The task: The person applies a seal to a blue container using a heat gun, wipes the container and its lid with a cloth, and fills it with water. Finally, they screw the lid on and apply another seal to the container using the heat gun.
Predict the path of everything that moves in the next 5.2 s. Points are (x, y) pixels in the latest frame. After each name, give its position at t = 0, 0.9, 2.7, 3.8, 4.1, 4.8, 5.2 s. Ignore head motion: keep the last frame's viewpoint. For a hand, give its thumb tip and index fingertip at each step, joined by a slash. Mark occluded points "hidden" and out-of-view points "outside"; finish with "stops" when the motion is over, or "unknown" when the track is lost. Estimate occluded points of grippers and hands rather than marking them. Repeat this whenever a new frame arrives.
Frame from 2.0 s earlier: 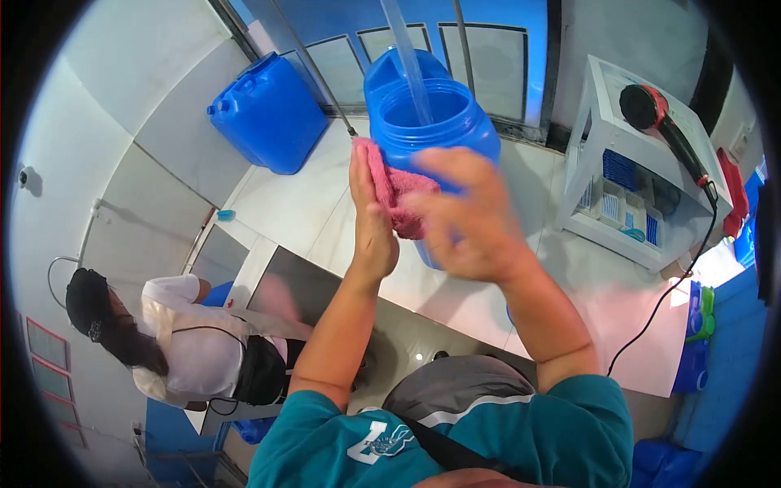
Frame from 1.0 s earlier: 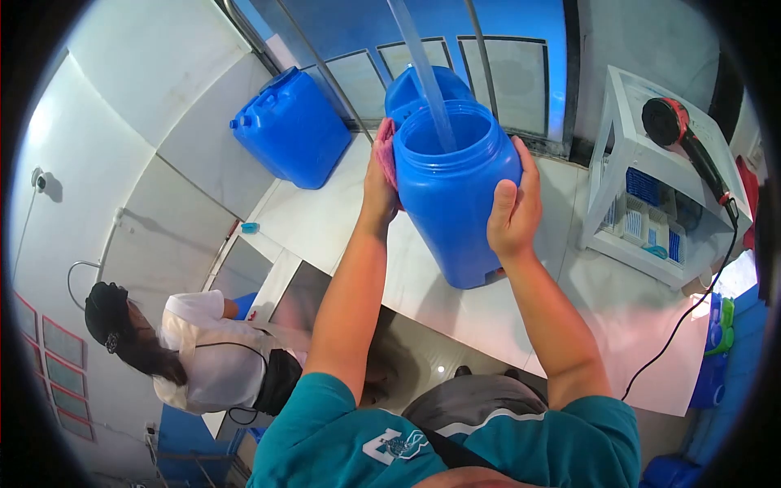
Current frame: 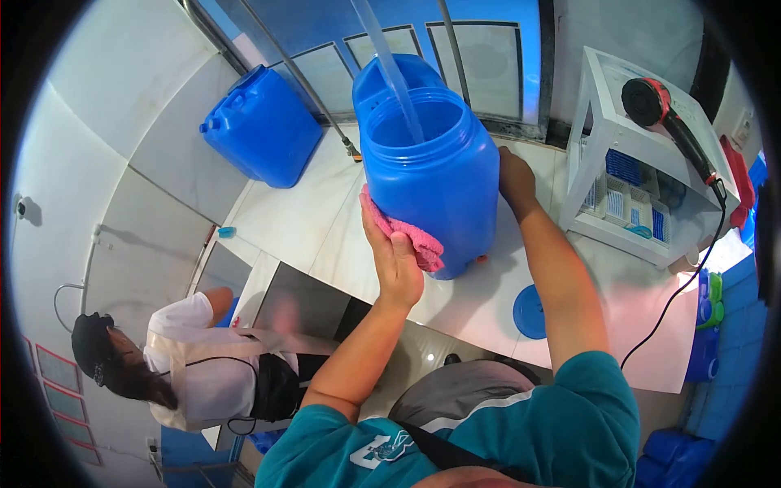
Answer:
pink cloth: (409, 235) (362, 110) (394, 243) (481, 103) (495, 205) (488, 175) (464, 260)
left hand: (396, 232)/(363, 195) (365, 95)/(395, 99) (389, 229)/(398, 218) (350, 148)/(361, 122) (350, 146)/(361, 121) (343, 144)/(366, 123) (333, 148)/(365, 123)
right hand: (496, 158)/(497, 155) (459, 200)/(496, 128) (466, 196)/(499, 143) (492, 125)/(475, 120) (503, 194)/(490, 177) (461, 203)/(473, 167) (463, 268)/(442, 273)

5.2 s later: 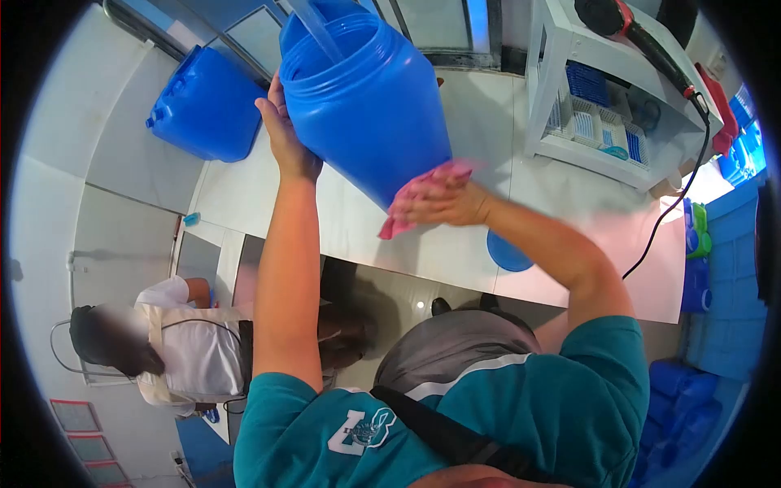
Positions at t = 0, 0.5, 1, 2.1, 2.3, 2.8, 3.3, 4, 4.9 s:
pink cloth: (421, 195) (427, 195) (430, 47) (265, 101) (273, 77) (332, 185) (274, 64) (281, 27) (348, 197)
left hand: (252, 99)/(288, 69) (244, 107)/(285, 72) (250, 103)/(285, 69) (267, 80)/(295, 78) (260, 71)/(302, 76) (319, 172)/(342, 157) (278, 49)/(294, 41) outside/(316, 11) (358, 195)/(379, 195)
right hand: (422, 203)/(399, 212) (413, 208)/(389, 214) (437, 61)/(417, 57) (425, 102)/(441, 63) (420, 115)/(438, 71) (426, 119)/(438, 70) (427, 119)/(440, 73) (429, 118)/(442, 72) (436, 93)/(439, 88)

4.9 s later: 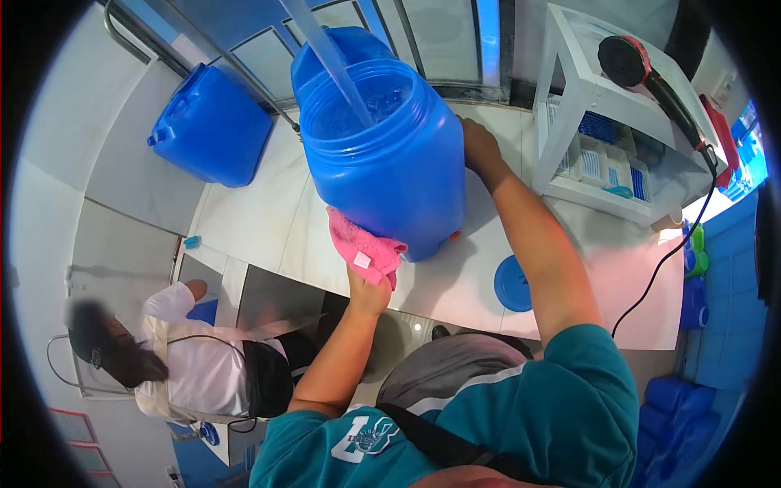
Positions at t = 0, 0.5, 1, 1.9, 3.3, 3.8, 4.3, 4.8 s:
pink cloth: (364, 248) (297, 179) (299, 80) (284, 127) (377, 256) (460, 269) (409, 114) (471, 196)
blue wide-mouth water container: (388, 165) (387, 155) (379, 163) (382, 172) (390, 159) (397, 165) (389, 187) (386, 163)
left hand: (375, 247)/(395, 245) (320, 162)/(314, 118) (305, 85)/(333, 69) (291, 107)/(311, 88) (375, 231)/(383, 218) (475, 314)/(493, 252) (302, 184)/(296, 126) (301, 189)/(299, 130)
right hand: (449, 133)/(452, 127) (461, 151)/(461, 118) (422, 216)/(461, 127) (422, 214)/(469, 141) (428, 210)/(471, 145) (472, 286)/(467, 231) (428, 109)/(429, 75) (476, 181)/(472, 163)

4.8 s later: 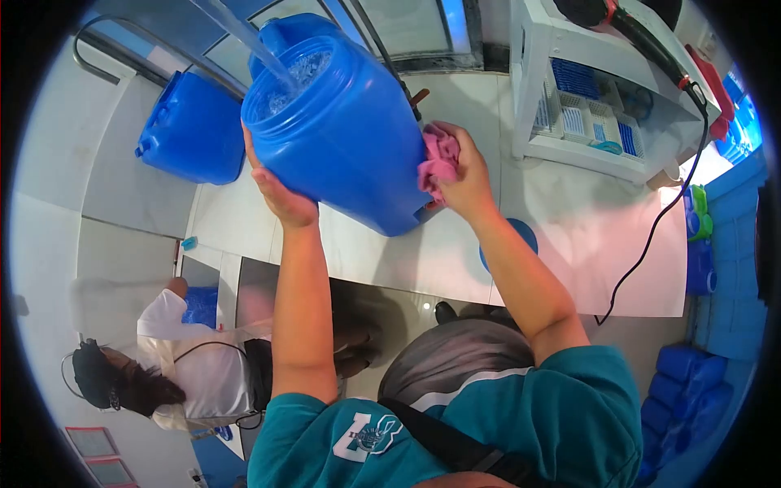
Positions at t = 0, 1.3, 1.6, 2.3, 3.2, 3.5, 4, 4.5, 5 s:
pink cloth: (438, 161) (653, 81) (675, 78) (700, 77) stops
blue wide-mouth water container: (339, 137) (346, 139) (346, 139) (346, 139) (346, 146) (353, 167) (366, 187) stops
round blue lid: (519, 239) (519, 239) (504, 247) (467, 265) (232, 135) (224, 165) (191, 196) (290, 136) (288, 137)
orange valve lever: (420, 96) (420, 96) (420, 96) (427, 114) (436, 109) stops
left hand: (248, 171)/(253, 119) (453, 280)/(413, 232) unknown
right hand: (438, 144)/(434, 126) (663, 66)/(644, 45) unknown

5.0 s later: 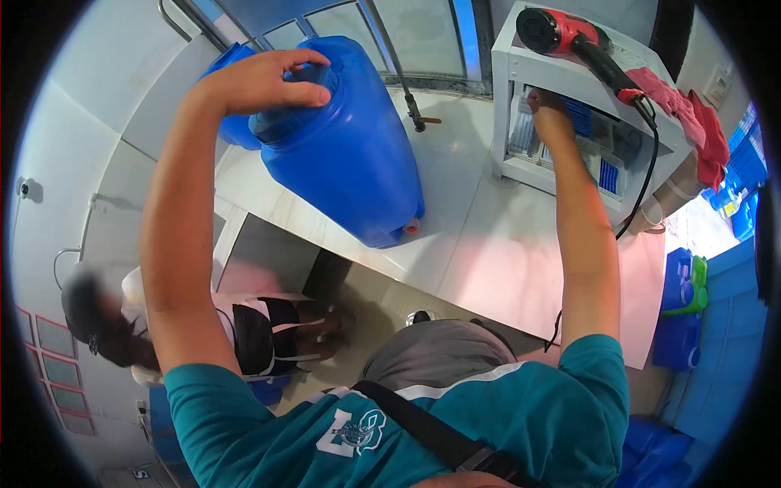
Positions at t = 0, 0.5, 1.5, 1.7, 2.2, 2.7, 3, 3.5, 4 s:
printed plastic shrink seal: hidden (546, 108) (262, 43) (234, 49) (294, 52) (285, 90) (269, 113) (275, 119) (298, 111)
left hand: (317, 101)/(320, 63) (313, 102)/(353, 87) (220, 16)/outside (195, 27)/(248, 3) (252, 53)/(254, 37) (250, 104)/(256, 103) (241, 126)/(243, 122) (256, 147)/(251, 78) (282, 79)/(303, 41)
right hand: (529, 103)/(533, 98) (552, 103)/(558, 102) (282, 89)/(315, 43) (258, 71)/(266, 27) (277, 31)/(289, 26) (293, 73)/(320, 67) (281, 102)/(314, 94) (312, 82)/(309, 53) (525, 9)/(549, 7)

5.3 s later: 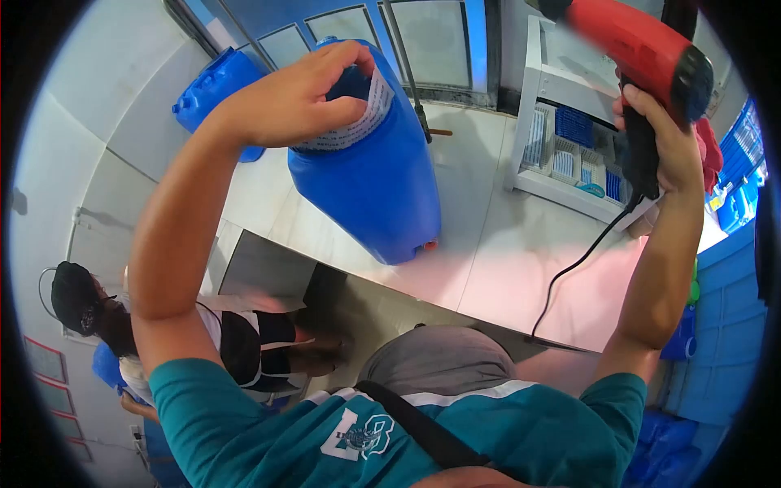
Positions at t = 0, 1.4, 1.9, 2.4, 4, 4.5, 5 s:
printed plastic shrink seal: (354, 122) (361, 122) (361, 125) (360, 126) (333, 140) stops
red and black heat gun: (635, 51) (627, 173) (582, 215) (521, 235) (555, 215) (511, 233) (492, 250)
left hand: (343, 100)/(366, 69) (324, 169)/(352, 44) (320, 156)/(381, 48) (321, 159)/(379, 44) (328, 85)/(337, 49) (316, 63)/(331, 37) (299, 67)/(315, 44)
right hand: (629, 92)/(622, 82) (642, 255)/(610, 194) (568, 295)/(573, 259) (581, 297)/(562, 286) (603, 298)/(542, 256) (438, 158)/(410, 145) (434, 178)/(422, 163)

